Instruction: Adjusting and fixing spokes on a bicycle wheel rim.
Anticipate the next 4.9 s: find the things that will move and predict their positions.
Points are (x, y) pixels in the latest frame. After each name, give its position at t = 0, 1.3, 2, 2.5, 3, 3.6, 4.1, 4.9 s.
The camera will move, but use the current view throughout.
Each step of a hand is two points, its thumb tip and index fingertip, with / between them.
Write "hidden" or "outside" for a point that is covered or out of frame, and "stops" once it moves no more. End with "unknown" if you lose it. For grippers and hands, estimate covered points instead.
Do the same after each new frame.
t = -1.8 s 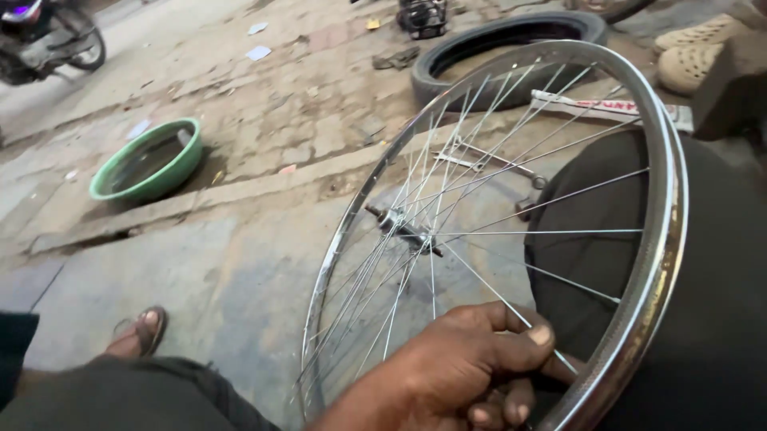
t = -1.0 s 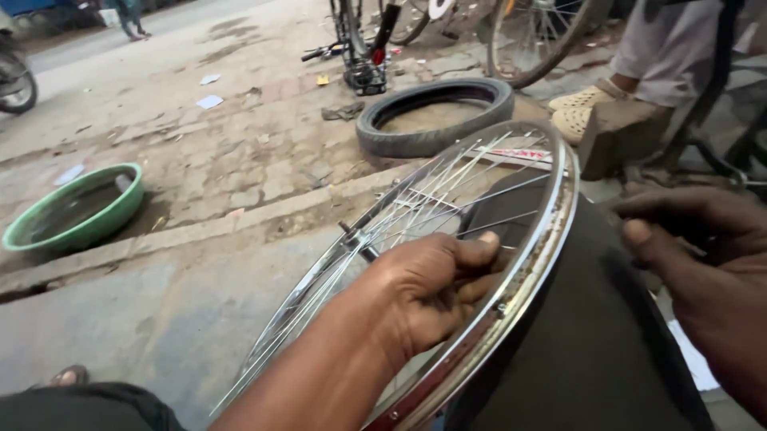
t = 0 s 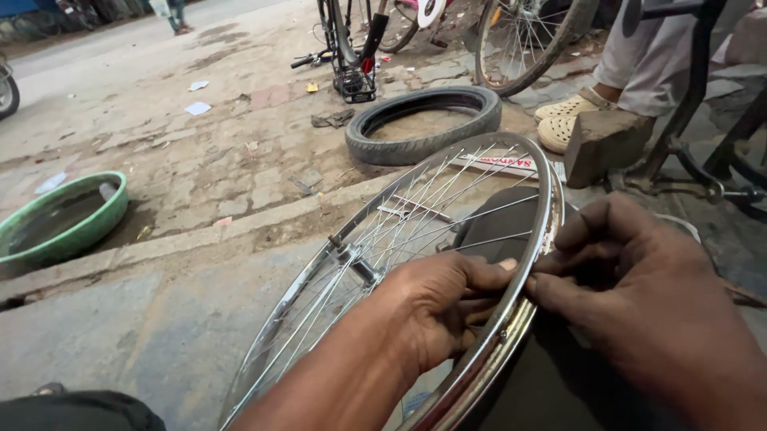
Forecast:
spoked metal bicycle wheel: (383, 285) (373, 275) (367, 286) (367, 282) (373, 296) (387, 296) (365, 293) (379, 288)
left hand: (509, 270)/(514, 270) (484, 287)/(486, 318) (490, 309)/(499, 341) (493, 310)/(503, 338) (408, 278)/(399, 269) (342, 232)/(336, 241) (321, 258)/(316, 265) (344, 281)/(328, 309)
right hand: (535, 285)/(563, 254) (505, 331)/(496, 281) (509, 346)/(510, 280) (507, 343)/(512, 283) (504, 346)/(502, 284) (520, 326)/(511, 266) (514, 326)/(506, 277) (527, 317)/(518, 265)

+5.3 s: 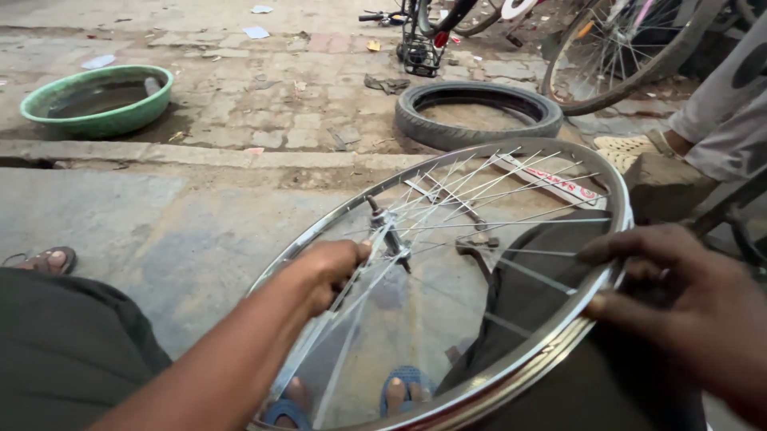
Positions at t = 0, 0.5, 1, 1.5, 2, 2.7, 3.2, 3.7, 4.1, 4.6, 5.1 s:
spoked metal bicycle wheel: (419, 269) (410, 265) (410, 270) (407, 267) (408, 259) (416, 278) (420, 269) (421, 255) (426, 256) (426, 255) (419, 256)
left hand: (374, 244)/(367, 266) (240, 287)/(237, 274) unknown
right hand: (587, 307)/(594, 261) (625, 281)/(613, 248) (650, 309)/(640, 269) (659, 320)/(646, 278) (603, 298)/(604, 242) (392, 237)/(410, 229) (390, 251)/(394, 254) (389, 252)/(400, 233) (391, 252)/(402, 233) (390, 256)/(402, 236) (388, 242)/(402, 256)

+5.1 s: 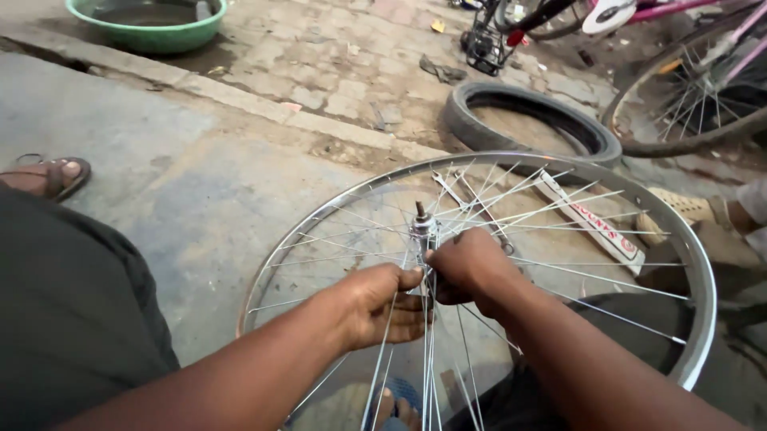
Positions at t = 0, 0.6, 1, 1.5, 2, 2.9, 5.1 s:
spoked metal bicycle wheel: (453, 273) (453, 277) (448, 277) (442, 278) (445, 272) (453, 289) (492, 307)
left hand: (414, 274)/(423, 288) (425, 278)/(420, 293) (365, 295)/(358, 289) (360, 303)/(364, 289) (377, 306)/(366, 307) (335, 314)/(307, 326) (580, 385)/(575, 409)
right hand: (424, 251)/(435, 269) (438, 252)/(443, 266) (457, 254)/(455, 263) (408, 254)/(407, 263) (399, 256)/(397, 257) (547, 315)/(540, 323) unknown

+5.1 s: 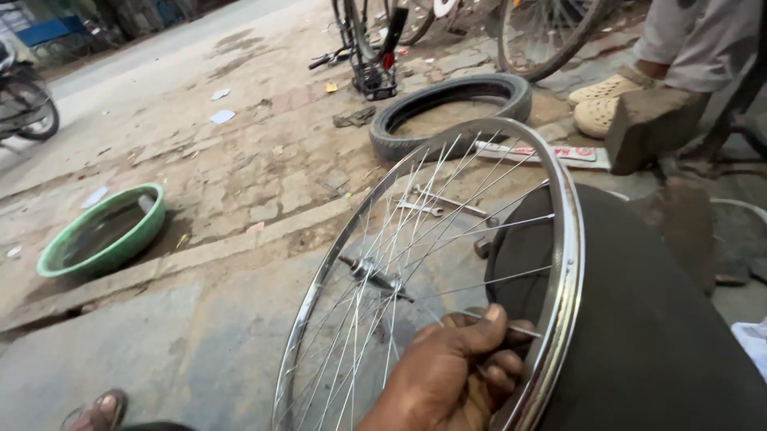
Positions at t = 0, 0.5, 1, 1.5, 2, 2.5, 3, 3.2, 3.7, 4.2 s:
spoked metal bicycle wheel: (407, 293) (409, 307) (407, 299) (416, 296) (401, 308) (395, 309) (390, 305) (391, 302) stops
small metal spoke nipple: hidden hidden hidden (628, 307) (545, 322) hidden hidden hidden hidden hidden
left hand: (499, 306)/(509, 327) (497, 305)/(512, 327) (479, 290)/(502, 312) (503, 298)/(512, 310) (502, 313)/(514, 314) (471, 326)/(488, 324) (457, 409)/(457, 387) (462, 420)/(456, 391) (497, 319)/(500, 317) (501, 342)/(503, 348)

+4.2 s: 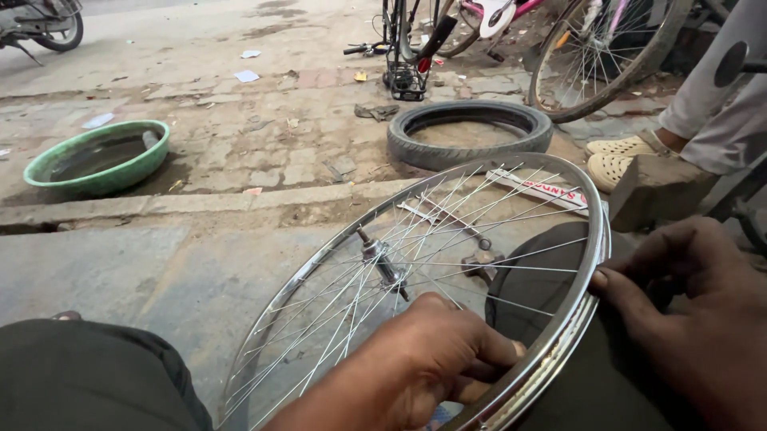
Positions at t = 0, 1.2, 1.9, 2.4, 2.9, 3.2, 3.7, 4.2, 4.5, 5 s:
spoked metal bicycle wheel: (407, 285) (406, 293) (416, 289) (428, 295) (418, 291) (444, 294) (442, 294) (430, 293) (422, 296) (417, 296)
left hand: (522, 351)/(521, 357) (501, 374)/(514, 374) (508, 384)/(519, 380) (501, 408)/(517, 402) (504, 373)/(521, 364) (580, 331)/(594, 332) (591, 332)/(607, 329) (595, 324)/(601, 328) (593, 328)/(601, 329) (603, 308)/(604, 338)
right hand: (599, 276)/(643, 252) (600, 274)/(657, 244) (608, 269)/(667, 239) unknown

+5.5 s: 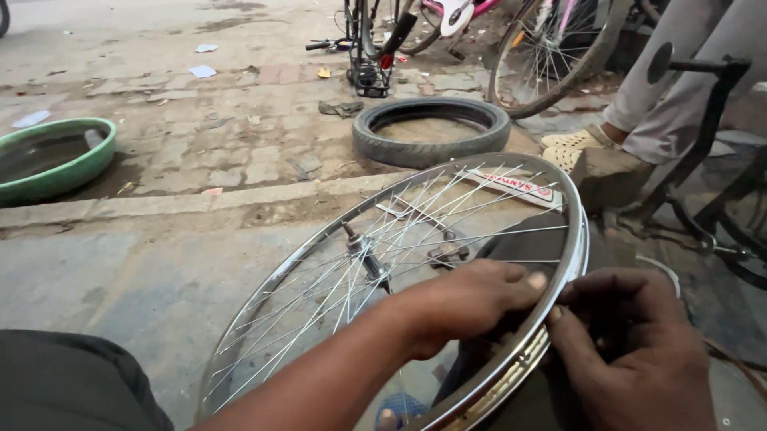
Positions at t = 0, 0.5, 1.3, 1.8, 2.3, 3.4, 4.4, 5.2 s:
left hand: (544, 281)/(545, 302) (560, 285)/(564, 313) (548, 283)/(546, 315) (534, 279)/(525, 290) (355, 314)/(332, 315) (336, 334)/(333, 329) (334, 317)/(331, 320) (319, 336)/(313, 369)

